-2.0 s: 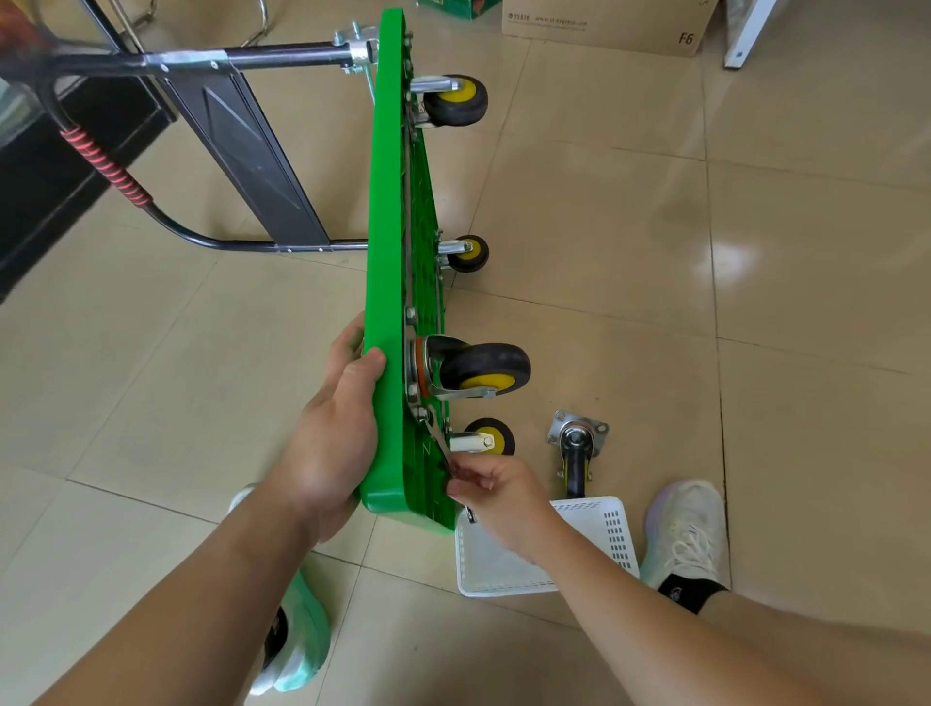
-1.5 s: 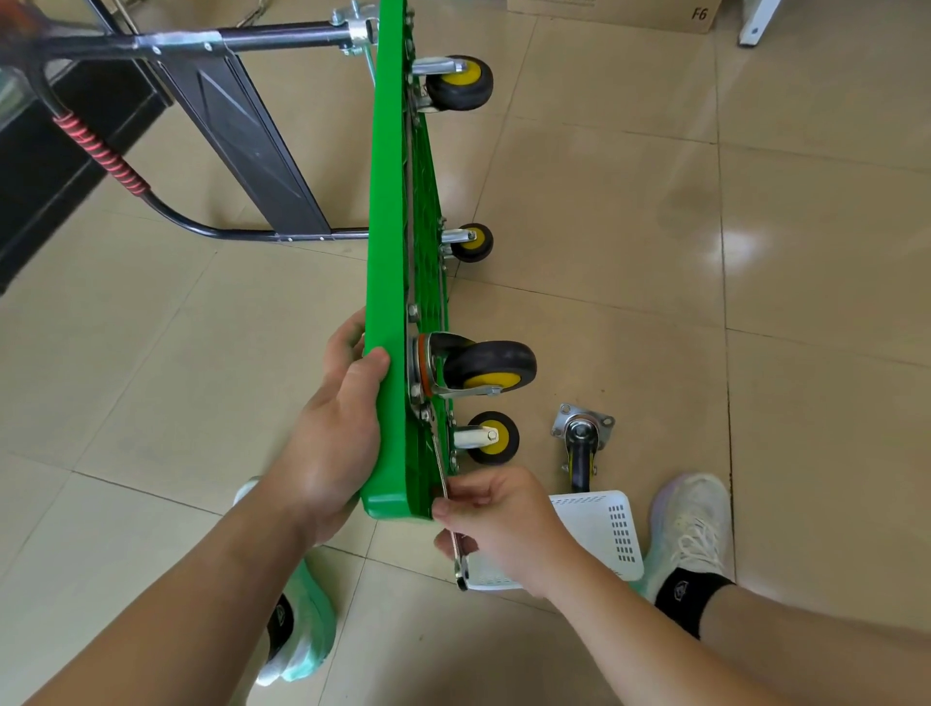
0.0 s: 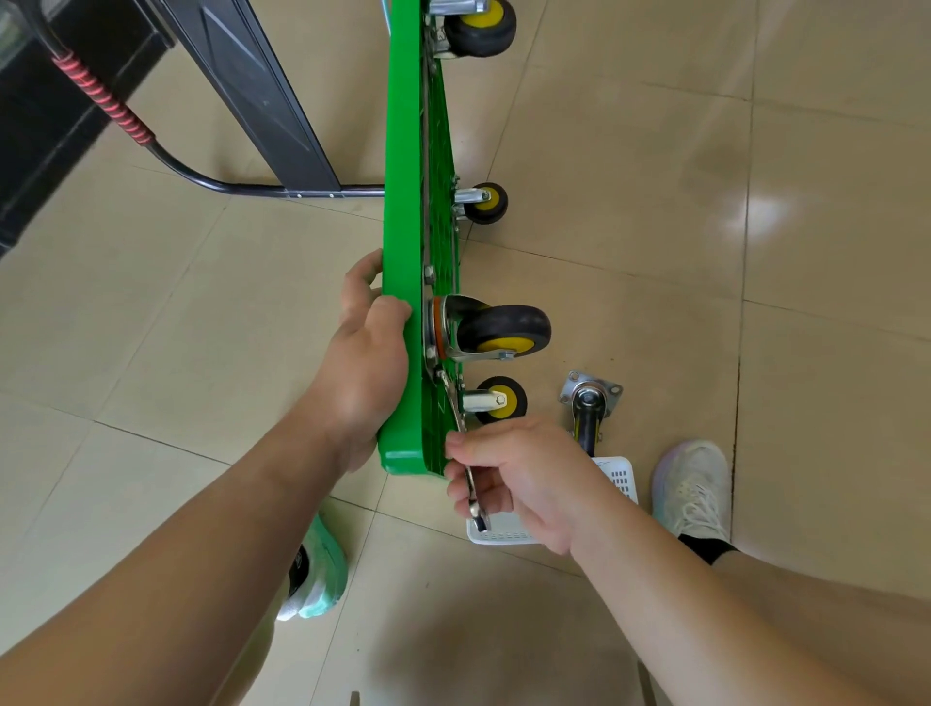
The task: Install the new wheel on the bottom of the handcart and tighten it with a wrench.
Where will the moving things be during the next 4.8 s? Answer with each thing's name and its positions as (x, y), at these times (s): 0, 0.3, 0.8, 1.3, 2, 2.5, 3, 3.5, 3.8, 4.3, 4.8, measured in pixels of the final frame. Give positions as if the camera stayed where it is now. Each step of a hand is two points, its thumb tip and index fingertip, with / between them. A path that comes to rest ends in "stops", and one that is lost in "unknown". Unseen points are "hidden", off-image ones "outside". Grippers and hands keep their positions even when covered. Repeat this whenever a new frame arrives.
silver wrench: (464, 451) (475, 466) (463, 424) (455, 429) (473, 475) (462, 417) (461, 403) (458, 403) (457, 399) (466, 439) (479, 464)
right hand: (444, 448)/(444, 461) (464, 478)/(456, 481) (458, 446)/(444, 432) (443, 451)/(430, 429) (460, 485)/(456, 499) (457, 438)/(451, 436) (460, 415)/(449, 398) (455, 408)/(445, 388) (462, 405)/(450, 389) (458, 456)/(449, 460) (465, 471)/(462, 484)

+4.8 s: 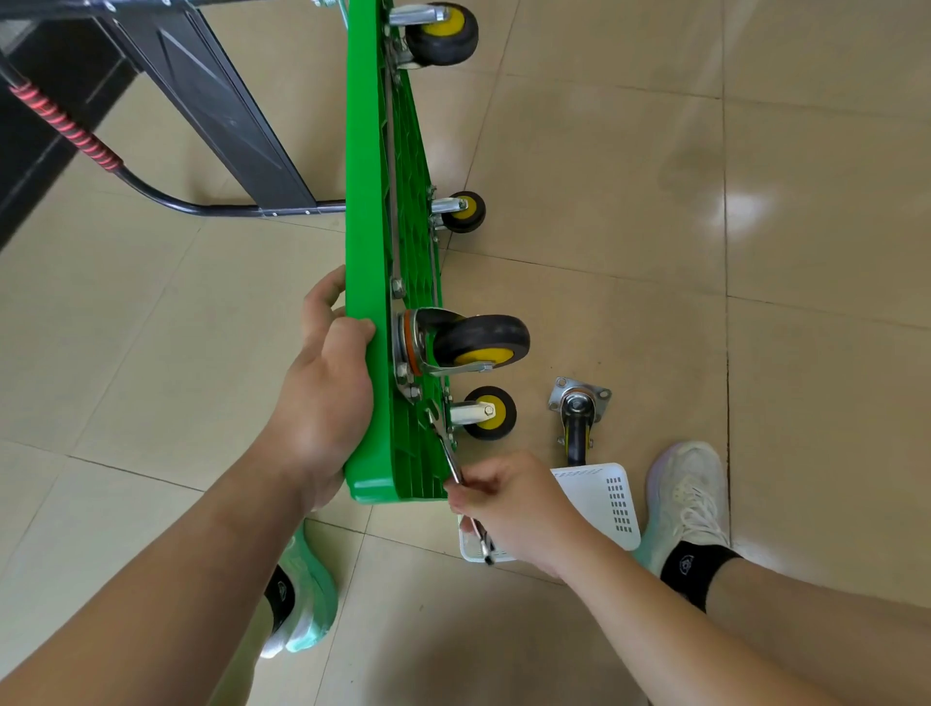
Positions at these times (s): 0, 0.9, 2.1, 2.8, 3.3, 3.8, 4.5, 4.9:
silver wrench: (460, 483) (439, 437) (452, 441) (444, 420) (448, 438) (448, 457) (454, 467) (485, 494)
left hand: (356, 328)/(370, 270) (360, 321)/(372, 268) (362, 314)/(369, 263) (366, 299)/(364, 264) (363, 291)/(361, 268) (359, 290)/(359, 265) (365, 296)/(365, 268) (365, 299)/(366, 273)
right hand: (446, 490)/(442, 506) (437, 451)/(424, 440) (447, 455)/(436, 464) (443, 432)/(432, 419) (437, 446)/(431, 441) (431, 451)/(423, 456) (434, 456)/(428, 457) (475, 494)/(470, 507)

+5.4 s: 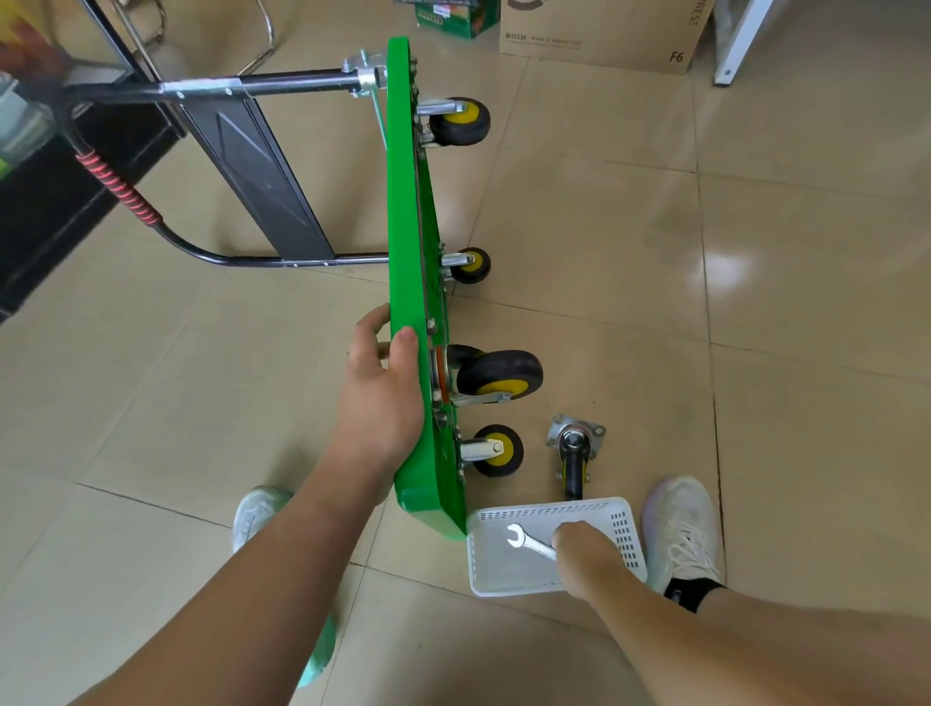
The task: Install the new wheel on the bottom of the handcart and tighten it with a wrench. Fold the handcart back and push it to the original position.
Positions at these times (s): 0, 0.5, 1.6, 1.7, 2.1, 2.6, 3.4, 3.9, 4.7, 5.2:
green platform handcart: (416, 288) (415, 291) (411, 256) stops
left hand: (400, 325)/(399, 304) (403, 325)/(406, 306) (363, 230)/(361, 217) (341, 209)/(342, 199) outside unknown
right hand: (568, 555)/(563, 554) (563, 543)/(548, 538) (452, 155)/(439, 132) (440, 132)/(429, 100) outside unknown

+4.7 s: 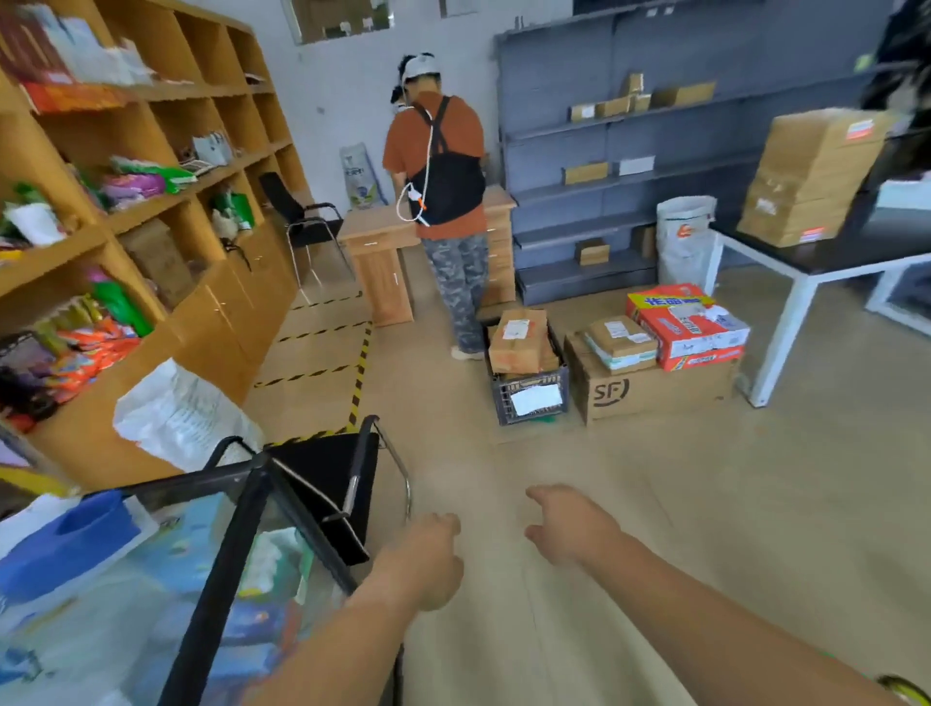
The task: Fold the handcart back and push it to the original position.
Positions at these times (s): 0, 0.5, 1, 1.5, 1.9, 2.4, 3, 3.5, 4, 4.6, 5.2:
left hand: (453, 553)/(455, 527) (625, 445)/(635, 433) (794, 420)/(803, 420) (853, 554)/(873, 577) (767, 663)/(778, 693) outside outside outside (709, 683)/outside (750, 628)/(758, 643) (767, 555)/(773, 566)
right hand: (527, 527)/(531, 494) (686, 457)/(704, 438) (870, 468)/(913, 470) (869, 621)/outside outside outside outside outside outside (695, 658)/(727, 698) (732, 579)/(743, 591)

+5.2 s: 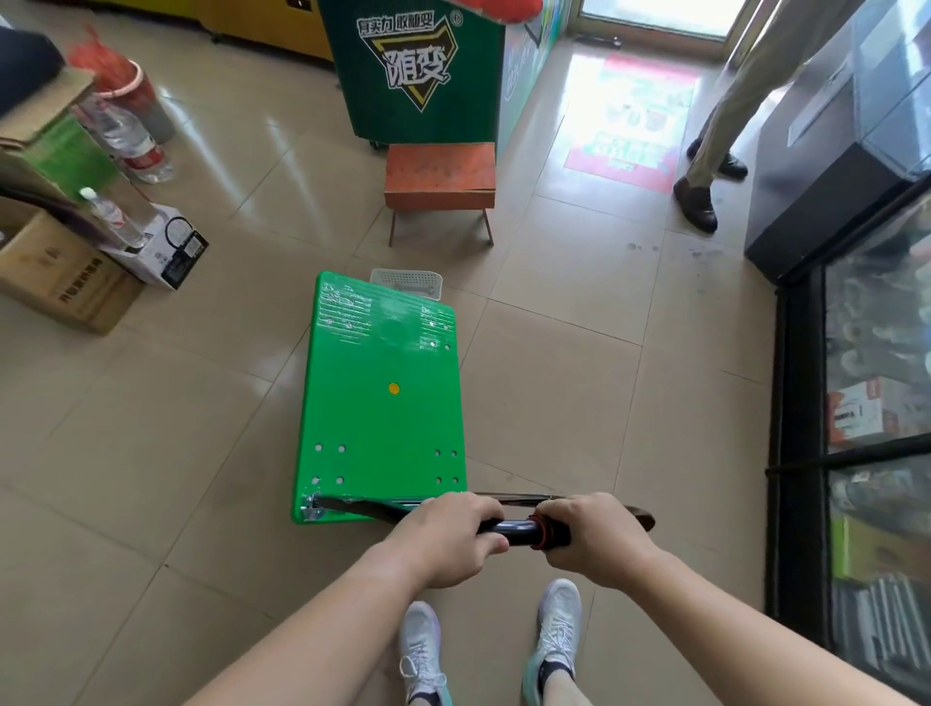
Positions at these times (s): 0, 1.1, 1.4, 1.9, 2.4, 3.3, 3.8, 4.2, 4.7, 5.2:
green platform handcart: (388, 396) (342, 422) (327, 436) (298, 450) (305, 496) (310, 476) (321, 392) (318, 398) (309, 481) (301, 557)
left hand: (511, 534)/(504, 522) (161, 605)/(199, 594) (101, 642)/(125, 639) (133, 662)/(161, 609) outside (115, 695)/(142, 646) (161, 512)/(176, 484) (156, 528)/(169, 501) outside/(123, 690) outside
right hand: (552, 544)/(544, 528) (336, 589)/(338, 563) (259, 631)/(270, 596) (252, 675)/(271, 630) outside (265, 696)/(270, 663) (289, 510)/(294, 492) (284, 524)/(292, 504) outside/(266, 701) outside

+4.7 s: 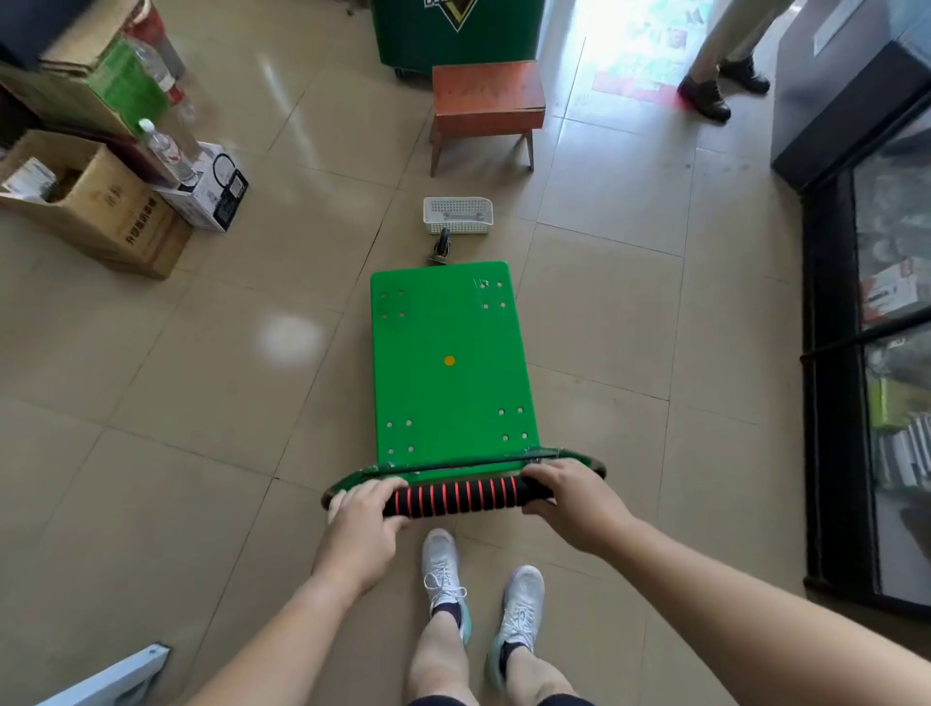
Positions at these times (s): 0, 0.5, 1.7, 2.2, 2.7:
green platform handcart: (449, 362) (461, 428) (427, 263) (429, 279) (437, 338)
left hand: (403, 516)/(404, 484) (405, 633)/(412, 582) (386, 336)/(388, 316) (390, 371)/(393, 355) (394, 453)/(399, 425)
right hand: (523, 505)/(522, 480) (537, 615)/(536, 589) (492, 330)/(489, 316) (500, 363)/(495, 348) (516, 446)/(509, 430)

